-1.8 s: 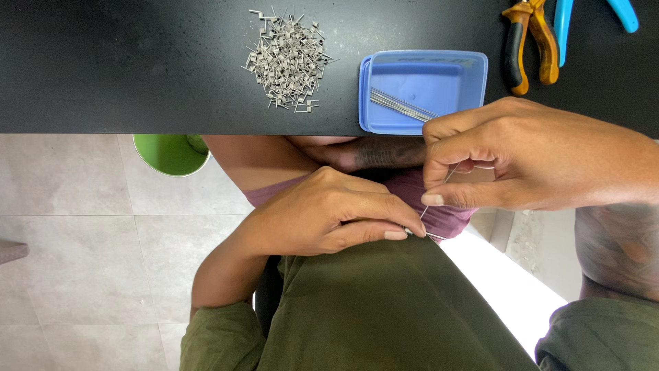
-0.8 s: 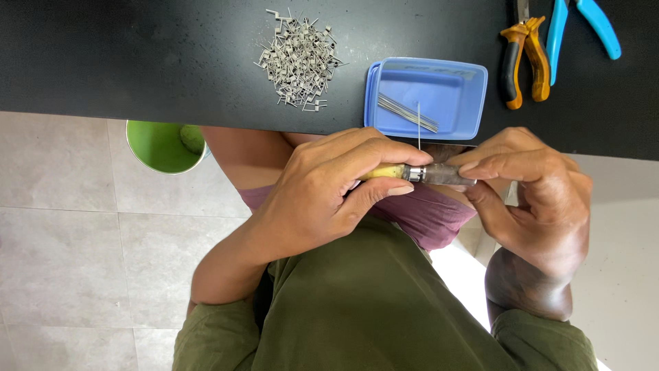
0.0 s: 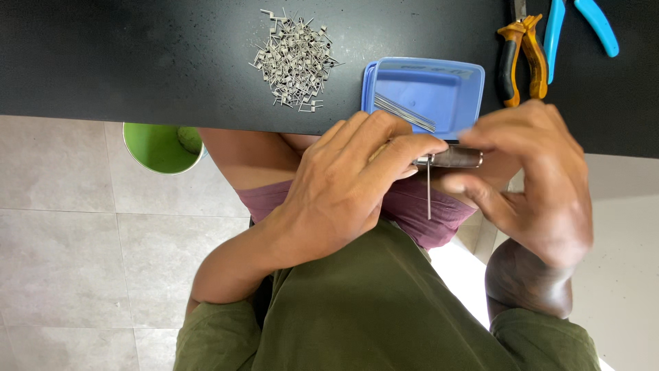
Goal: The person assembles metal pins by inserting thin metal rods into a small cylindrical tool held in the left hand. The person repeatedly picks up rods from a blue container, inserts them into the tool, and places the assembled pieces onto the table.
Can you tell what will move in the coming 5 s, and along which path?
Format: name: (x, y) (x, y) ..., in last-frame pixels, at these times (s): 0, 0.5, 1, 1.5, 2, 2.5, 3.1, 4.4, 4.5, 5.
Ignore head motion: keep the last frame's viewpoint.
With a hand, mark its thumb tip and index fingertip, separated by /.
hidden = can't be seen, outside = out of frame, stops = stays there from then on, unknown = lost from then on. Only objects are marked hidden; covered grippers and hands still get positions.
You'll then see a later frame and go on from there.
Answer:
yellow-handled winding tool: (415, 160) (419, 159) (414, 154) (414, 154) (354, 132) (303, 142) (384, 191) (375, 168) (377, 170) (384, 175)
dark metal cylinder sleeve: (456, 158) (462, 156) (462, 152) (462, 153) (470, 138) (486, 131) (505, 123) (474, 176) (464, 170) (442, 175)
thin metal rod: (428, 189) (434, 180) (438, 150) (435, 161) (382, 138) hidden hidden hidden hidden hidden
thin metal rod: hidden hidden hidden hidden hidden hidden (430, 172) (394, 124) (398, 129) (408, 137)
left hand: (411, 152)/(437, 145) (412, 151)/(436, 143) (409, 149)/(420, 142) (416, 154)/(431, 138) (375, 119)/(342, 114) (313, 123)/(288, 119) (389, 196)/(400, 188) (384, 172)/(397, 166) (387, 176)/(401, 164) (396, 186)/(411, 158)
right hand: (442, 188)/(470, 136) (457, 163)/(490, 153) (462, 165)/(480, 141) (446, 165)/(465, 142) (466, 158)/(495, 139) (410, 115)/(440, 112) (463, 171)/(460, 170) (458, 187)/(460, 149) (447, 189)/(473, 148) (450, 179)/(474, 168)

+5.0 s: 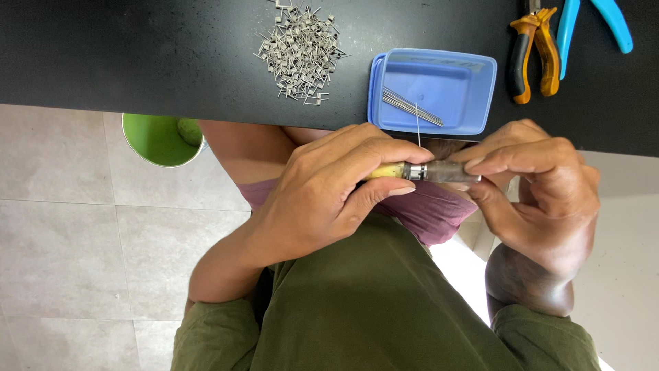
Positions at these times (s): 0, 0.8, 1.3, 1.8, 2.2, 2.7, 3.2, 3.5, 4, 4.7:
yellow-handled winding tool: (394, 171) (397, 152) (399, 151) (422, 156) (399, 149) (392, 142) (272, 103) (333, 160) (390, 193) (401, 216)
dark metal cylinder sleeve: (452, 172) (464, 155) (464, 155) (465, 154) (466, 156) (464, 155) (482, 144) (493, 136) (514, 123) hidden
thin metal rod: (418, 132) (434, 186) (441, 167) (439, 167) (440, 163) (433, 148) hidden hidden hidden hidden
thin metal rod: hidden hidden hidden hidden hidden hidden hidden hidden (431, 163) (443, 196)
left hand: (407, 183)/(422, 154) (402, 144)/(444, 144) (398, 142)/(441, 138) (416, 150)/(436, 141) (415, 148)/(444, 138) (413, 143)/(371, 124) (276, 71)/(244, 94) (340, 139)/(317, 137) (395, 200)/(407, 191) (410, 229)/(417, 220)
right hand: (459, 176)/(486, 165) (483, 167)/(477, 164) (453, 176)/(482, 134) (460, 164)/(489, 144) (443, 187)/(470, 122) (452, 173)/(457, 141) (435, 111)/(461, 98) (426, 113)/(447, 110) (470, 169)/(462, 163) (443, 203)/(451, 201)

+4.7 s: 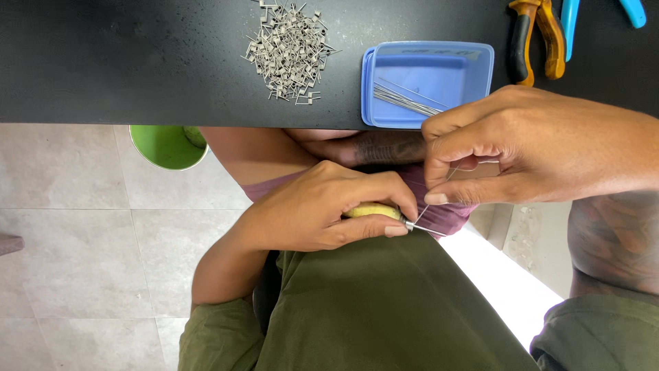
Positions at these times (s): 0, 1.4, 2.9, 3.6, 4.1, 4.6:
yellow-handled winding tool: (391, 216) (381, 175) (411, 165) (382, 152) (378, 149) (238, 99)
dark metal cylinder sleeve: hidden (446, 170) (454, 161) (457, 155) (451, 155) (474, 135)
thin metal rod: (437, 193) (413, 171) (422, 173) (425, 165) (419, 155) hidden
left hand: (400, 229)/(408, 220) (394, 181)/(403, 159) (403, 157)/(427, 142) (397, 152)/(427, 140) (404, 155)/(366, 137) (231, 62)/(201, 94)
right hand: (437, 200)/(445, 197) (453, 184)/(468, 156) (475, 169)/(471, 163) (436, 189)/(467, 114) (441, 174)/(439, 144) (433, 101)/(447, 82)

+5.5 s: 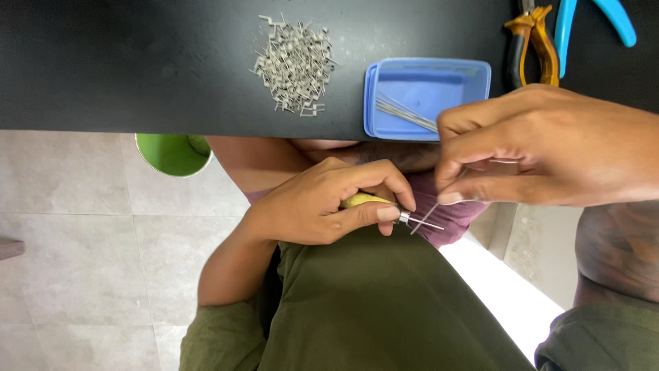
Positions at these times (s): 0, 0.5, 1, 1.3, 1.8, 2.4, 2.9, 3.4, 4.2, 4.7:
yellow-handled winding tool: (389, 209) (391, 221) (368, 182) (369, 181) (378, 184) (397, 172) (404, 171) (406, 170) (406, 170) (361, 154)
dark metal cylinder sleeve: (500, 128) (488, 154) (476, 180) (462, 173) (437, 183) (452, 171) (460, 165) (461, 166) (460, 164) (459, 170)
thin metal rod: (435, 207) (430, 205) (383, 136) (390, 136) (402, 144) (424, 167) (433, 159) (433, 166) (432, 174) (394, 156)
left hand: (396, 210)/(408, 206) (399, 225)/(406, 217) (375, 186)/(391, 176) (380, 189)/(394, 174) (394, 195)/(406, 169) (393, 168)/(414, 164) (404, 168)/(412, 159) (406, 168)/(416, 157) (410, 167)/(424, 160) (378, 142)/(343, 136)
right hand: (453, 201)/(444, 195) (437, 204)/(433, 198) (469, 187)/(475, 169) (453, 191)/(495, 158) (437, 190)/(457, 184) (459, 176)/(480, 166) (463, 181)/(480, 151) (477, 179)/(475, 160) (439, 182)/(462, 153) (453, 191)/(474, 160)

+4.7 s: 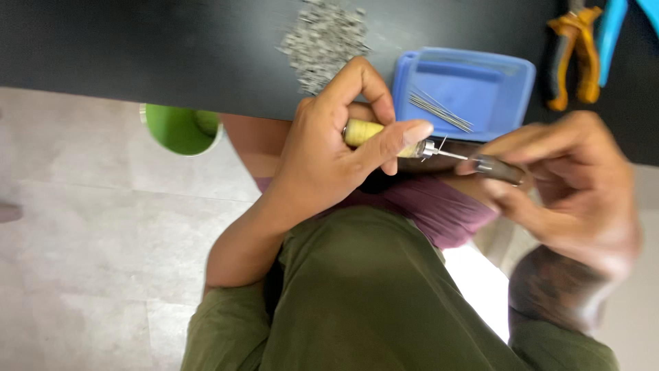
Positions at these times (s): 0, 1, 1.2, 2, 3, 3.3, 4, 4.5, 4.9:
yellow-handled winding tool: (402, 143) (409, 192) (415, 203) (433, 229) (420, 220) (434, 235) (414, 182) (436, 179) (420, 166)
dark metal cylinder sleeve: (498, 170) (548, 106) hidden hidden hidden hidden (482, 184) (482, 177) (491, 178)
thin metal rod: hidden (487, 132) (466, 196) (470, 193) (462, 199) (459, 209) (440, 135) (458, 176) (453, 207)
left hand: (424, 131)/(382, 122) (412, 199)/(427, 186) (423, 213)/(435, 201) (431, 235)/(453, 231) (428, 227)/(435, 217) (430, 242)/(451, 237) (423, 193)/(440, 170) (444, 180)/(452, 164) (430, 159)/(471, 167)
right hand: (488, 192)/(517, 161) (494, 143)/(495, 142) (500, 199)/(488, 193) (465, 209)/(468, 209) (456, 212)/(459, 220) (456, 212)/(465, 225) (464, 217)/(517, 180) (511, 183)/(508, 185) (526, 189)/(510, 192)

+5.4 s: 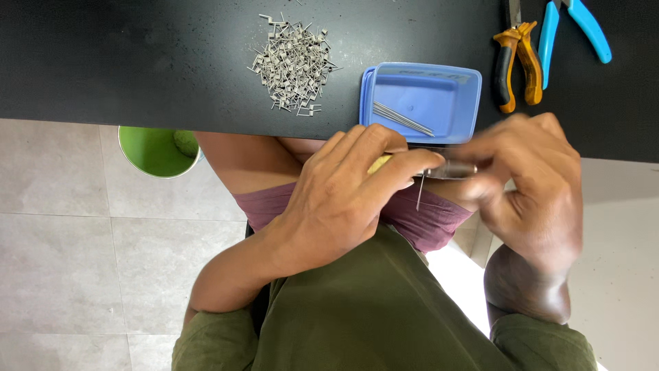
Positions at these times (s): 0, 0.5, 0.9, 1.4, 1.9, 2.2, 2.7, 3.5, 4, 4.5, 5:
yellow-handled winding tool: (388, 163) (389, 160) (388, 161) (401, 162) (236, 97) (310, 165) (376, 196) (389, 217) (404, 233) (373, 178) (381, 179)
dark metal cylinder sleeve: (451, 169) (452, 166) (455, 167) (454, 171) (471, 143) (481, 128) (496, 104) hidden hidden (466, 185) (436, 179)
thin metal rod: (421, 190) (427, 182) (425, 174) (436, 164) hidden hidden hidden hidden hidden hidden hidden
thin metal rod: hidden hidden hidden hidden hidden hidden (466, 146) (428, 198) (437, 196) (388, 131) (402, 140)
left hand: (387, 159)/(431, 157) (395, 156)/(431, 150) (399, 157)/(435, 155) (416, 180)/(394, 153) (242, 59)/(210, 85) (316, 146)/(297, 141) (377, 206)/(394, 193) (398, 224)/(407, 213) (404, 239)/(424, 232) (380, 182)/(394, 173) (393, 192)/(405, 163)
right hand: (458, 194)/(455, 161) (443, 199)/(466, 137) (493, 174)/(453, 157) (463, 172)/(457, 185) (443, 111)/(442, 105) (411, 119)/(429, 113) (452, 145)/(453, 142) (430, 203)/(429, 200) (430, 213)/(435, 214) (462, 197)/(460, 170) (442, 183)/(461, 177)

